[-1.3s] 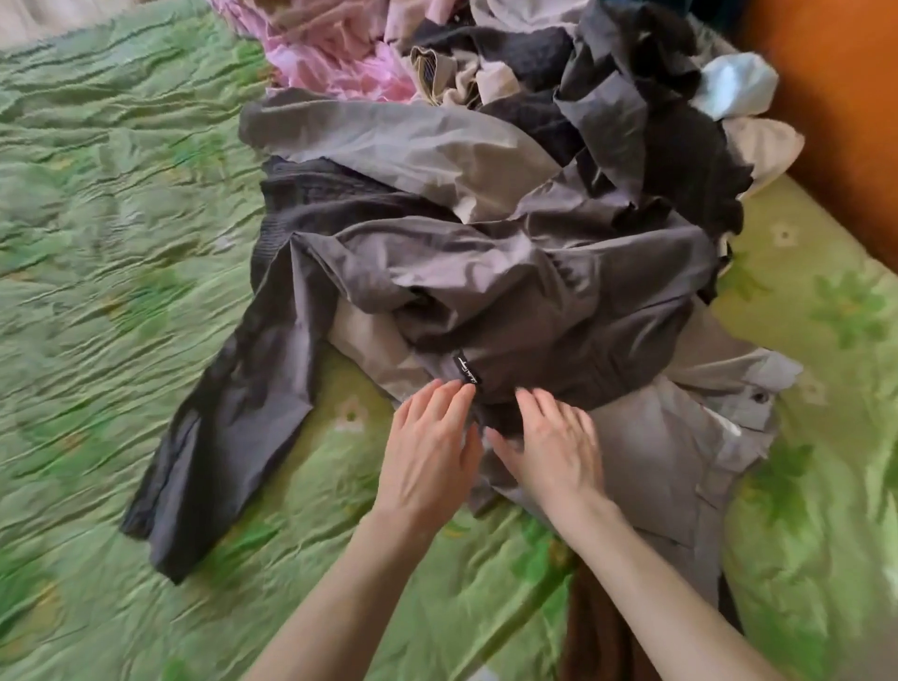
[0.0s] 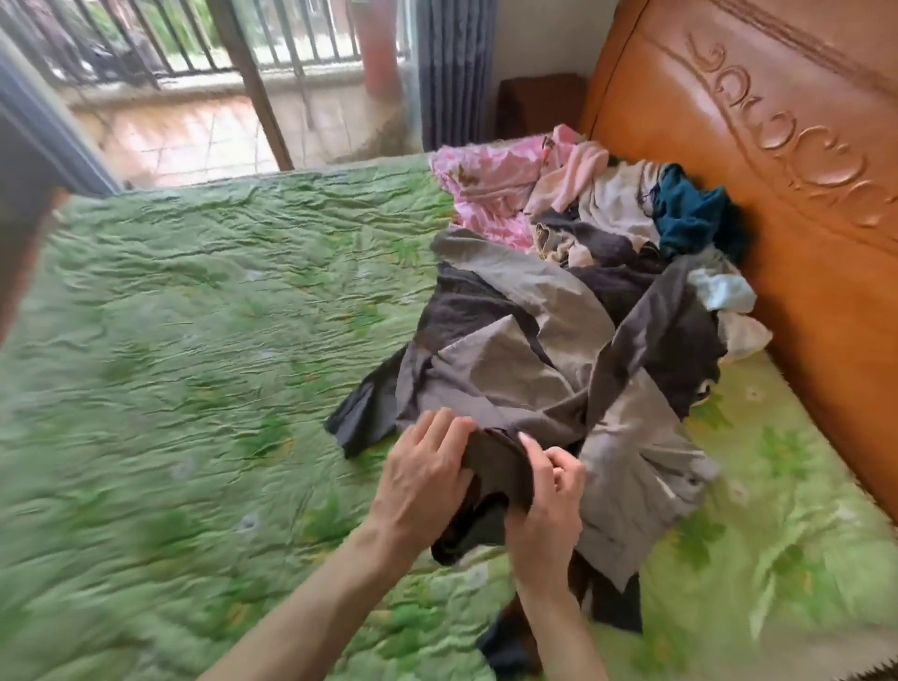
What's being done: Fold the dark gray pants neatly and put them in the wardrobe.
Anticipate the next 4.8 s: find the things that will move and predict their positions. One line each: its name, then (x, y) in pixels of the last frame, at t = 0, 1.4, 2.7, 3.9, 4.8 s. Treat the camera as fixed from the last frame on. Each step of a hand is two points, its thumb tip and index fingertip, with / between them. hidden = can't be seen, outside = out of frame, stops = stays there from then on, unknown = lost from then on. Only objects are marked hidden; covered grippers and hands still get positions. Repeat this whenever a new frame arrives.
dark gray pants: (491, 400) (128, 403) (7, 330) (30, 539) (145, 428)
left hand: (461, 460)/(469, 434) outside unknown
right hand: (514, 478)/(521, 438) outside/(108, 281) unknown

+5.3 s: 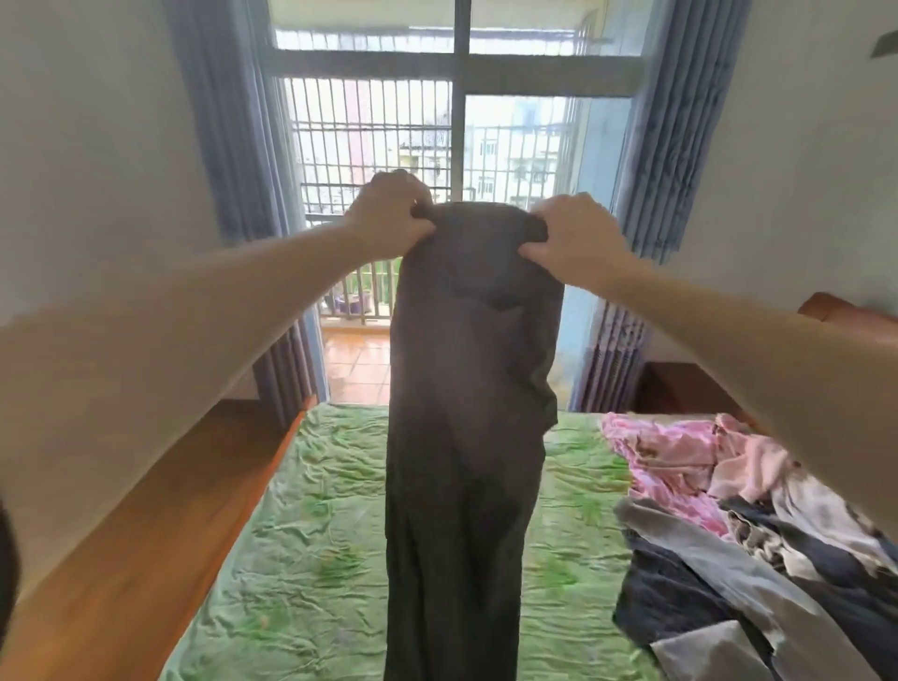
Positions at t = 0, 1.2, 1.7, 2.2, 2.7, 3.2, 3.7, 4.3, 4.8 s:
dark gray pants: (466, 435) (492, 679) outside outside outside outside (497, 667) outside outside
left hand: (427, 227)/(426, 224) outside outside outside outside outside/(465, 659) (483, 590)/(466, 562) (474, 596)/(471, 578) (494, 650)/(490, 619)
right hand: (527, 246)/(536, 242) outside outside outside outside outside (496, 564)/(502, 565) (513, 585)/(518, 600) (504, 645)/(499, 615)

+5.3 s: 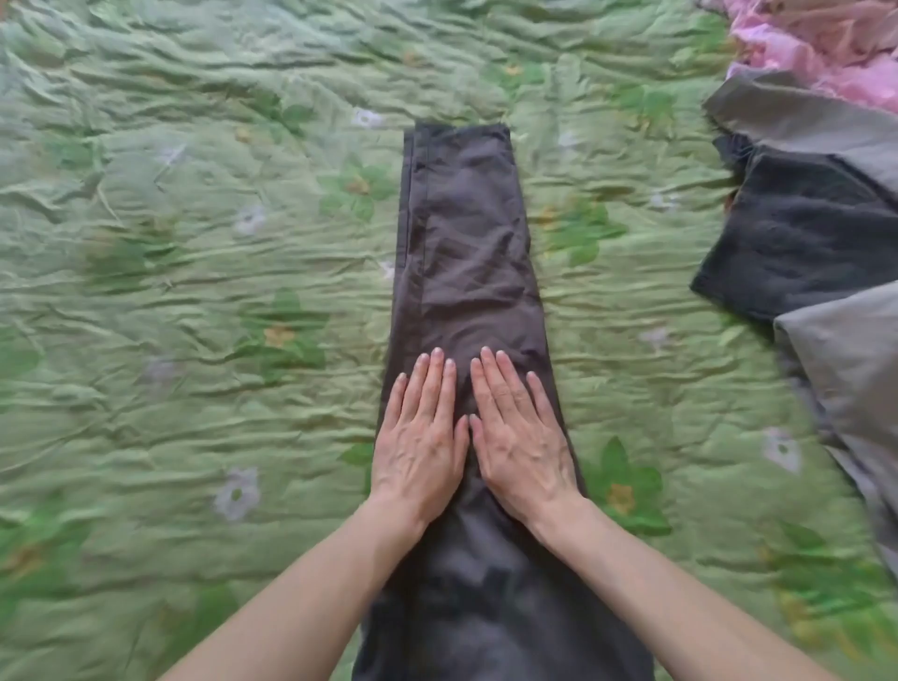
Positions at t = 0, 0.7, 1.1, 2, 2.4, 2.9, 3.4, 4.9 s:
dark gray pants: (470, 393) (470, 393) (470, 393) (470, 393) (470, 393) (503, 676) (513, 656) outside
left hand: (460, 413)/(443, 359) outside/(462, 634) outside/(446, 674) outside outside outside outside outside/(459, 661)
right hand: (481, 413)/(491, 361) (501, 675)/(525, 596) outside/(555, 627) outside outside outside outside outside/(562, 660)

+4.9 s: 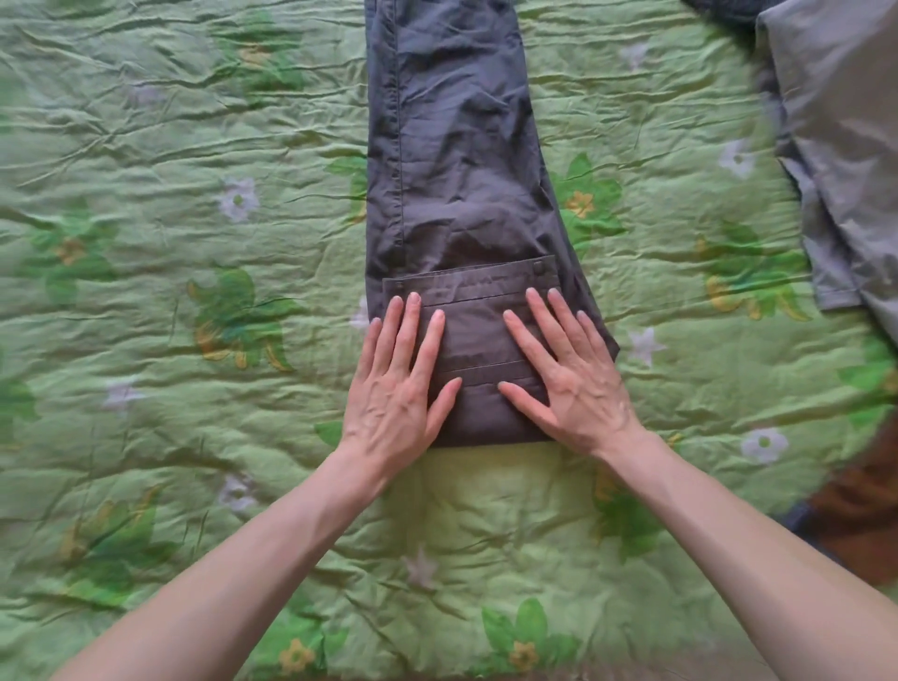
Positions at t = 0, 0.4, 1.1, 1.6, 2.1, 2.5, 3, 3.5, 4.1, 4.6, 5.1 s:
dark gray pants: (470, 260) (470, 260) (470, 260) (461, 287) (461, 313) (453, 286) (454, 279) (454, 272) stops
left hand: (452, 376)/(433, 312) (449, 372)/(442, 313) (407, 448)/(437, 364) (419, 480)/(443, 398) (397, 416)/(404, 411) (355, 354)/(354, 329) (379, 345)/(371, 333) (370, 326)/(358, 306) (382, 332)/(348, 288) (423, 352)/(396, 289) (432, 434)/(448, 341)
right hand: (505, 379)/(516, 311) (510, 379)/(522, 309) (560, 454)/(526, 363) (609, 467)/(566, 418) (628, 412)/(616, 401) (581, 290)/(562, 292) (572, 286)/(569, 317) (572, 310)/(563, 337) (541, 305)/(562, 268) (495, 328)/(514, 272) (489, 413)/(489, 335)

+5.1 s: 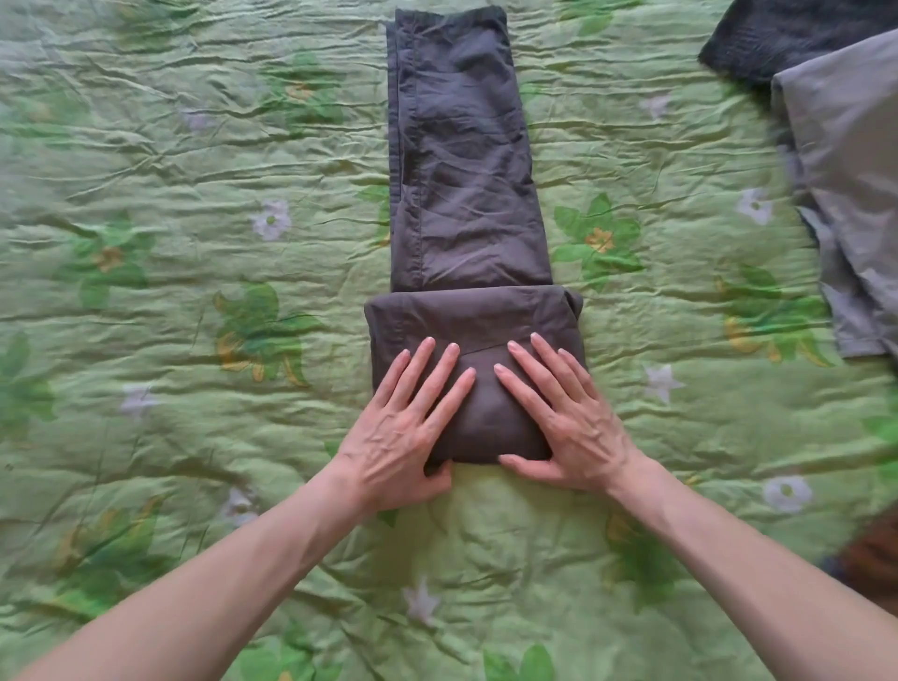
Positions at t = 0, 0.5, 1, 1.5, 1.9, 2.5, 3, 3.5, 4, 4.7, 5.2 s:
dark gray pants: (473, 295) (473, 303) (490, 408) (471, 352) (468, 334) (472, 339) (468, 336) (468, 336) (468, 336) (490, 405) (467, 369)
left hand: (443, 460)/(465, 366) (438, 448)/(467, 365) (427, 503)/(450, 499) (381, 393)/(405, 377) (408, 370)/(395, 359) (395, 362)/(388, 341) (394, 356)/(367, 308) (454, 360)/(428, 303) (434, 472)/(450, 375) (429, 474)/(444, 439) (384, 384)/(378, 357)
right hand: (502, 442)/(506, 362) (545, 458)/(533, 380) (594, 497)/(635, 429) (579, 359)/(581, 367) (557, 322)/(569, 336) (552, 346)/(574, 345) (542, 327)/(586, 283) (505, 325)/(556, 275) (508, 452)/(513, 359) (593, 450)/(600, 416) (552, 314)/(562, 339)

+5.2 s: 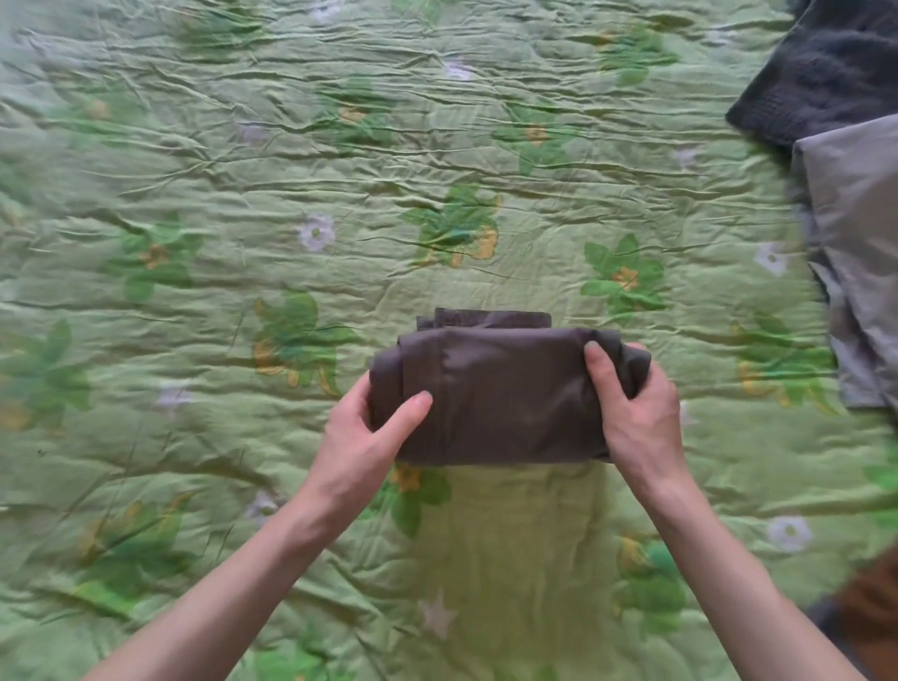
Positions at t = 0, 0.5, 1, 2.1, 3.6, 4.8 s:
dark gray pants: (505, 393) (500, 387) (493, 392) (479, 411) hidden hidden
left hand: (430, 402)/(422, 375) (431, 374)/(411, 345) (467, 402)/(444, 341) (449, 391)/(421, 367) unknown
right hand: (589, 348)/(594, 372) (567, 342)/(585, 353) (516, 377)/(550, 328) (520, 400)/(553, 385) unknown

